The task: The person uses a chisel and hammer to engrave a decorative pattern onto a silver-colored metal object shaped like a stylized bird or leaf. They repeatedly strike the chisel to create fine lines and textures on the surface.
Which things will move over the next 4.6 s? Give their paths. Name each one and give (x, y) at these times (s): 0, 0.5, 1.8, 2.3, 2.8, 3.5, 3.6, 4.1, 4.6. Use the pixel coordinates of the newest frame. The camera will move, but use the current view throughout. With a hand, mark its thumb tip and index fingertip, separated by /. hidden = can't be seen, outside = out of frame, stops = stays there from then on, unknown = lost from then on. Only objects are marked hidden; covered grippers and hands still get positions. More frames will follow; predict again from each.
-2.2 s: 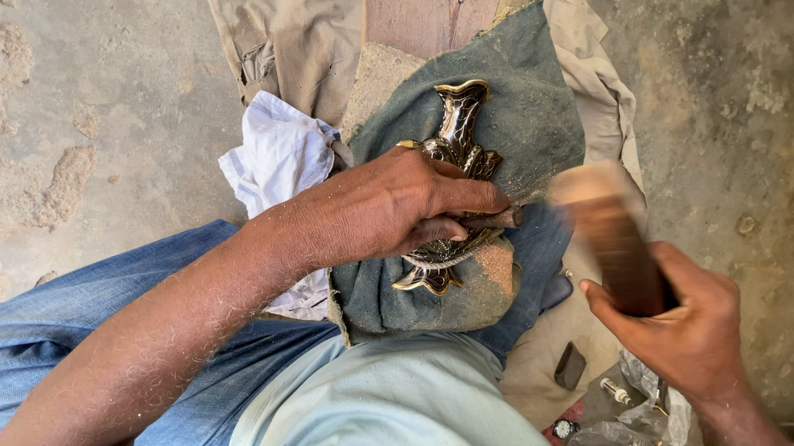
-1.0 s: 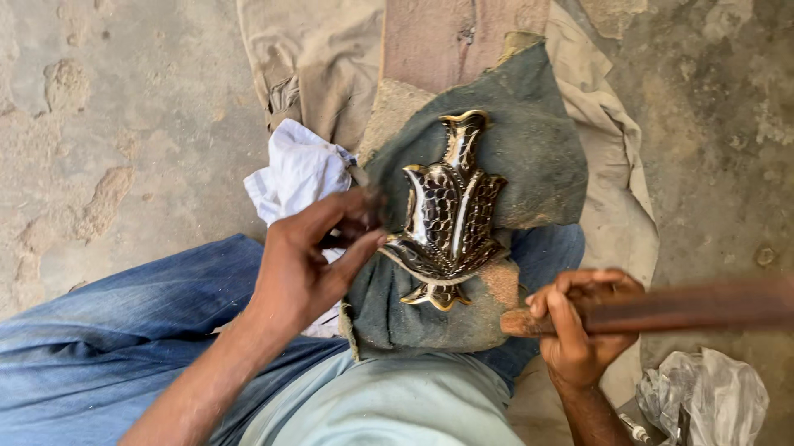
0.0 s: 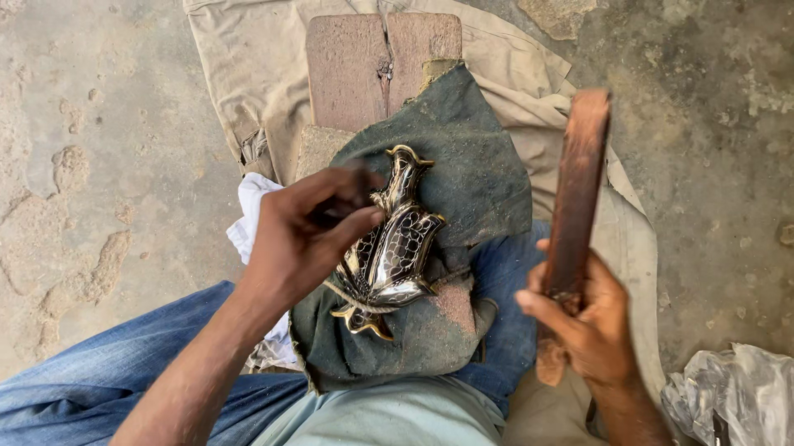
wooden mallet stick: (572, 223) (679, 179) (659, 120) hidden hidden (673, 71) (575, 149) (564, 127) (600, 75)
small metal chisel: (347, 198) (456, 151) (440, 158) (447, 167) (460, 155) (415, 162) (417, 162) (409, 161) (397, 162)
left hand: (377, 218)/(373, 201) (451, 184)/(464, 131) (439, 188)/(447, 134) (445, 199)/(444, 143) (463, 187)/(462, 123) (419, 195)/(421, 146) (419, 192)/(416, 148) (413, 193)/(412, 147) (404, 190)/(402, 141)
right hand: (524, 298)/(541, 252) (588, 237)/(611, 201) (600, 203)/(610, 156) (530, 175)/(539, 128) (559, 185)/(556, 142) (611, 179)/(613, 127) (624, 190)/(619, 145) (601, 166)/(605, 140) (600, 184)/(592, 134)

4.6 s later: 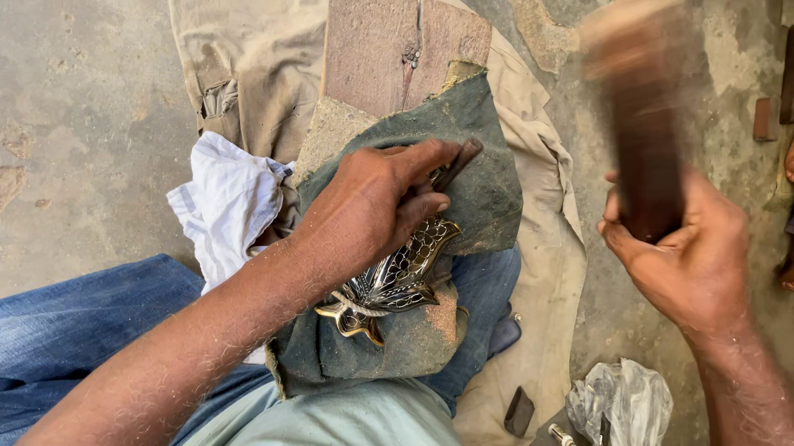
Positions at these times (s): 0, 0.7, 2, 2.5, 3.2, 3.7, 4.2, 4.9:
wooden mallet stick: (645, 136) (599, 170) (572, 162) (683, 118) (568, 176) (606, 133) (556, 188) (551, 170)
small metal chisel: (450, 171) (452, 175) (436, 177) (434, 190) (430, 190) (423, 191) (428, 199) (421, 197)
left hand: (449, 202)/(464, 150) (444, 211)/(446, 166) (435, 219)/(437, 170) (435, 221)/(437, 174) (431, 223)/(426, 177) (427, 225)/(424, 179) (425, 234)/(425, 186) (420, 235)/(417, 191)
right hand: (616, 233)/(623, 187) (621, 235)/(612, 200) (616, 223)/(621, 198) (624, 224)/(641, 200) (623, 216)/(625, 191) (617, 233)/(617, 194) (625, 225)/(612, 190) (607, 235)/(603, 174)

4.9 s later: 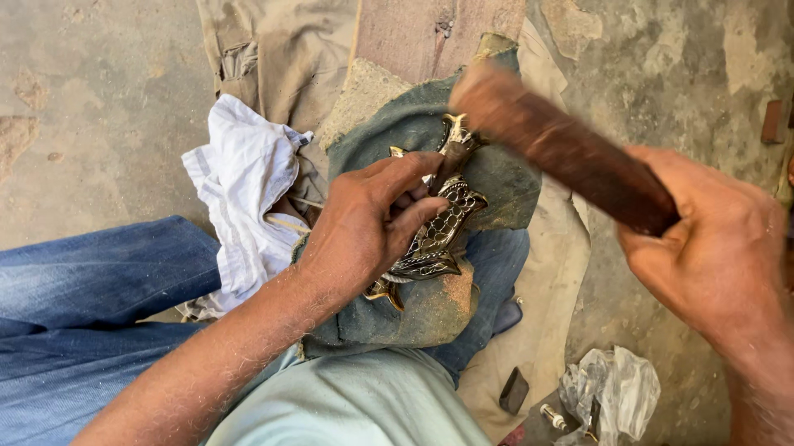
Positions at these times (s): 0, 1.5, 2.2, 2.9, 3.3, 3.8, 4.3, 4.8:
wooden mallet stick: (573, 154) (600, 136) (667, 112) (558, 186) (562, 200) (555, 178) (574, 155) (528, 223)
small metal chisel: (445, 171) (435, 187) (433, 188) (428, 199) (429, 208) (424, 203) (414, 207) (392, 220)
left hand: (442, 210)/(442, 165) (440, 221)/(436, 176) (431, 221)/(430, 176) (431, 228)/(426, 185) (429, 231)/(424, 195) (430, 234)/(423, 196) (421, 237)/(415, 198) (414, 243)/(405, 211)
right hand: (624, 220)/(625, 159) (603, 209)/(608, 166) (640, 225)/(639, 191) (616, 218)/(602, 175) (617, 231)/(609, 201) (617, 229)/(617, 199) (617, 246)/(618, 200) (611, 257)/(612, 210)

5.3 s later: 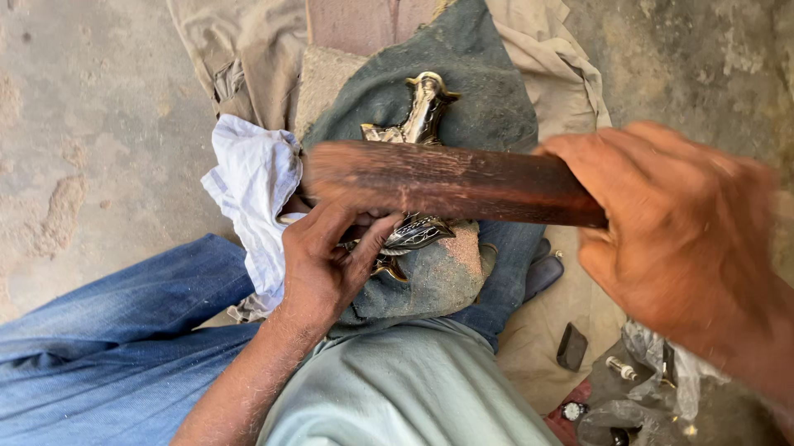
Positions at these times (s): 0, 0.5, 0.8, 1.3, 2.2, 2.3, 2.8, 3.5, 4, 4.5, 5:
wooden mallet stick: (465, 182) (508, 129) (532, 123) (648, 313) (643, 221) (657, 240) (686, 270) (646, 195) (633, 189) (708, 166) (696, 152)
small metal chisel: (367, 202) (365, 203) (373, 201) (301, 165) (519, 143) (513, 144) (511, 143) (507, 138) (504, 133) (487, 129) (486, 129)
left hand: (396, 222)/(376, 205) (392, 224)/(373, 203) (388, 227)/(376, 199) (333, 189)/(318, 177) (501, 164)/(549, 133) (497, 165)/(548, 134) (490, 167)/(544, 132) (483, 165)/(527, 121) (483, 165)/(521, 120) (476, 159)/(505, 121) (471, 158)/(512, 115)
right hand: (573, 205)/(549, 147) (597, 216)/(587, 151) (592, 210)/(591, 172) (486, 270)/(525, 261) (572, 271)/(596, 249) (568, 282)/(593, 254) (593, 282)/(612, 270) (597, 270)/(616, 253) (604, 263)/(622, 240) (641, 245)/(664, 245) (620, 223)/(647, 179)

